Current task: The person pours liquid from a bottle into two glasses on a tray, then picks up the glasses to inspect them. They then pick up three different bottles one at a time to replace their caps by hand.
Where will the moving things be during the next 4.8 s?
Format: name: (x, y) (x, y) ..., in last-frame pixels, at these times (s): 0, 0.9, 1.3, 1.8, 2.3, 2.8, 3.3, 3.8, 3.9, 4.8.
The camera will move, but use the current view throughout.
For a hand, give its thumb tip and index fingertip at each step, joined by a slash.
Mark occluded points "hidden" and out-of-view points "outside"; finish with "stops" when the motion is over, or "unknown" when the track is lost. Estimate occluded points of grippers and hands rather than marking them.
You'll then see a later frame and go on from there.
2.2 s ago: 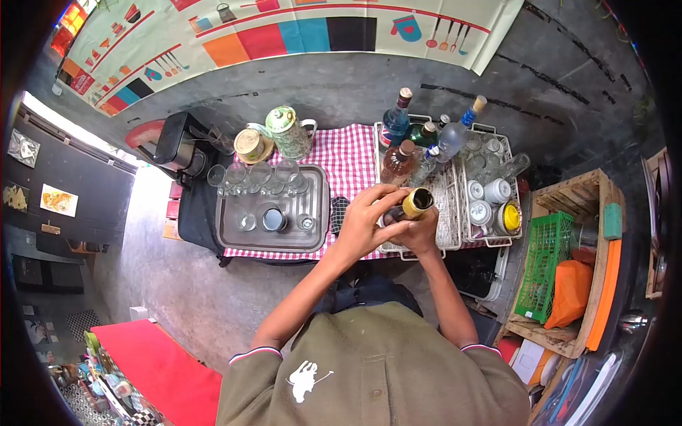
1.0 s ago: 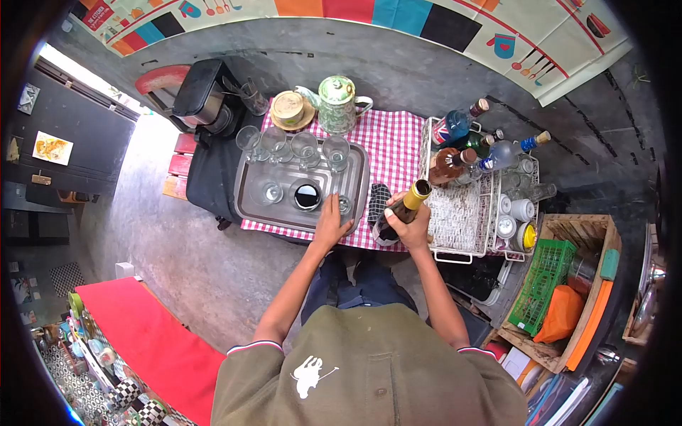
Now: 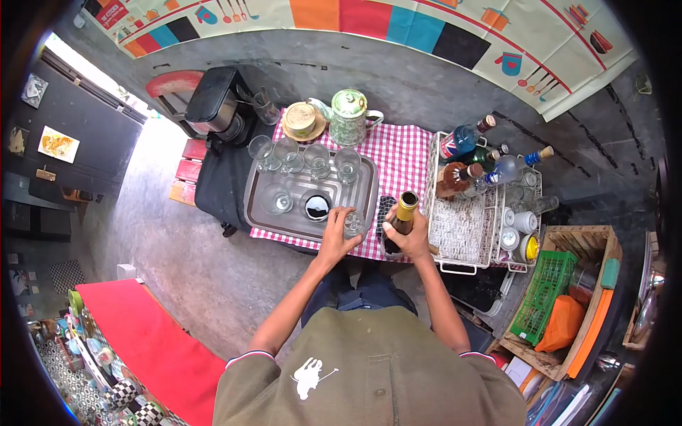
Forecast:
dark wine bottle with gold neck: (402, 223) (371, 237) (379, 243) (383, 251) stops
small clear shot glass: (354, 223) (323, 206) (334, 211) (343, 219) stops
left hand: (359, 235)/(352, 208) (334, 224)/(323, 187) (342, 229)/(333, 193) (348, 236)/(342, 200) (348, 238)/(340, 205) (347, 240)/(343, 205) stops
right hand: (384, 224)/(393, 209) (355, 248)/(363, 229) (363, 255)/(371, 233) (368, 263)/(378, 240) (364, 266)/(376, 247) (367, 269)/(381, 250) (365, 267)/(380, 253) stops

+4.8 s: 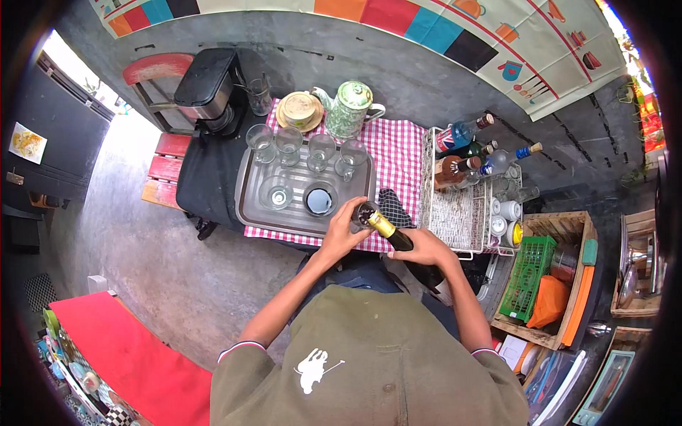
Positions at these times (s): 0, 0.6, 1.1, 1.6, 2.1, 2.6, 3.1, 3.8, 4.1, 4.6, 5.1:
dark wine bottle with gold neck: (402, 242) (404, 243) (404, 243) (424, 240) (455, 238) (487, 229) (491, 211) (467, 200) stops
small clear shot glass: (364, 214) (367, 215) (369, 215) (392, 210) (427, 212) (449, 214) (448, 203) (441, 201) (440, 201) (433, 203) (416, 213)
right hand: (389, 257)/(399, 246) (392, 258)/(401, 244) (392, 259)/(401, 247) (415, 254)/(417, 238) (450, 252)/(445, 230) (485, 232)/(485, 225) (493, 203)/(493, 198) (465, 196)/(469, 189) (464, 200)/(469, 192) (464, 205)/(479, 189) (431, 237)/(447, 214)

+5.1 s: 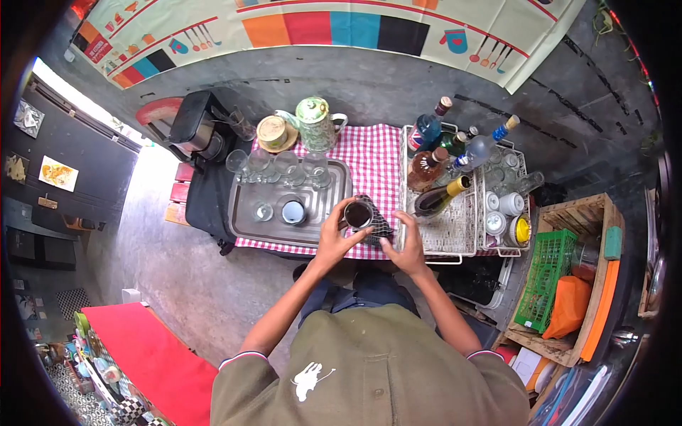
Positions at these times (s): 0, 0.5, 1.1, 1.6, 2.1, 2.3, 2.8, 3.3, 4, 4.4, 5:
small clear shot glass: (357, 215) (288, 234) (245, 233) (255, 214) (260, 208) (260, 207) (260, 206) (256, 203) (235, 205) stops
clear drinking glass: (262, 212) (262, 212) (262, 212) (262, 212) (262, 212) (263, 210) (265, 210) (259, 211) (246, 215) stops
left hand: (370, 231)/(354, 199) (296, 251)/(284, 220) (249, 248)/(240, 219) (239, 235)/(225, 202) (257, 229)/(239, 194) (261, 228)/(244, 194) (263, 223)/(245, 194) (258, 225)/(236, 196) (248, 227)/(221, 198) (250, 223)/(226, 194) (249, 223)/(225, 194)
right hand: (383, 240)/(397, 214) (290, 253)/(298, 222) (246, 246)/(252, 220) (251, 228)/(258, 201) (255, 221)/(262, 197) (256, 220)/(262, 194) (256, 218)/(263, 193) (254, 216)/(258, 191) (239, 219)/(232, 193) stops

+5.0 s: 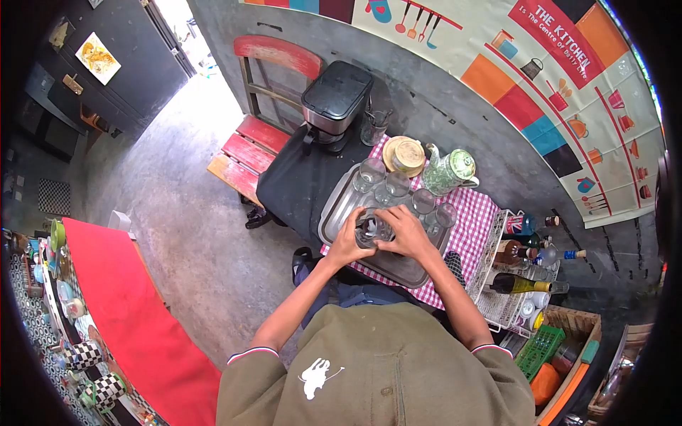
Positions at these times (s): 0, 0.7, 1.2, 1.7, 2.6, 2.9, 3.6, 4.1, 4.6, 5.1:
small clear shot glass: (378, 228) (379, 225) (380, 228) (382, 228) (399, 229) (410, 236) (415, 243) (412, 245) (412, 252) (393, 274)
left hand: (374, 248)/(361, 207) (374, 247)/(362, 204) (376, 244)/(362, 204) (374, 246)/(361, 204) (379, 249)/(367, 206) (376, 245)/(365, 207) (372, 243)/(368, 208) (371, 245)/(366, 207) (370, 256)/(362, 220) (388, 293)/(393, 258)
right hand: (379, 243)/(377, 213) (379, 241)/(375, 209) (376, 245)/(380, 215) (377, 242)/(390, 221) (389, 238)/(399, 219) (400, 244)/(409, 225) (404, 252)/(418, 235) (401, 255)/(415, 237) (401, 261)/(419, 241) (383, 284)/(401, 263)

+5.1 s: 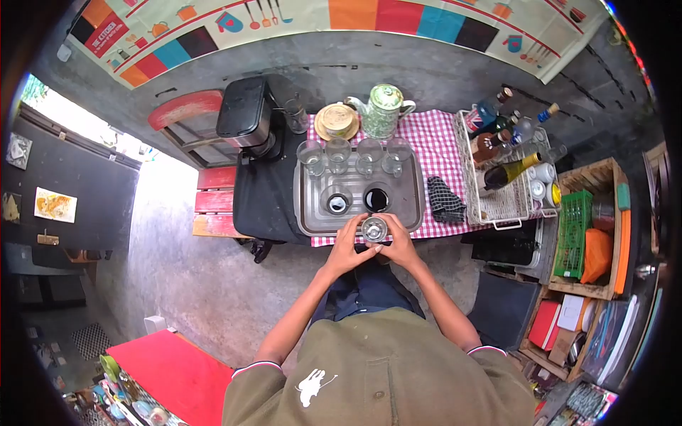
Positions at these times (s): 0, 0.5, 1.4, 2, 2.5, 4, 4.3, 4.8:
dark wine bottle with gold neck: (505, 174) (505, 174) (505, 174) (506, 170) (507, 170) (474, 217) (460, 230) (449, 240)
small clear shot glass: (373, 229) (406, 241) (480, 194) (482, 181) (480, 182) (432, 200) (423, 203) (416, 209)
left hand: (378, 248)/(364, 215) (409, 258)/(402, 228) (487, 206)/(479, 183) (490, 192)/(480, 170) (488, 193)/(476, 171) (440, 217)/(434, 184) (428, 220)/(425, 186) (419, 227)/(419, 193)
right hand: (369, 243)/(374, 215) (400, 256)/(414, 230) (502, 202)/(513, 188) (505, 167)/(510, 161) (506, 162)/(509, 158) (462, 211)/(467, 209) (444, 226)/(447, 218) (431, 243)/(439, 236)

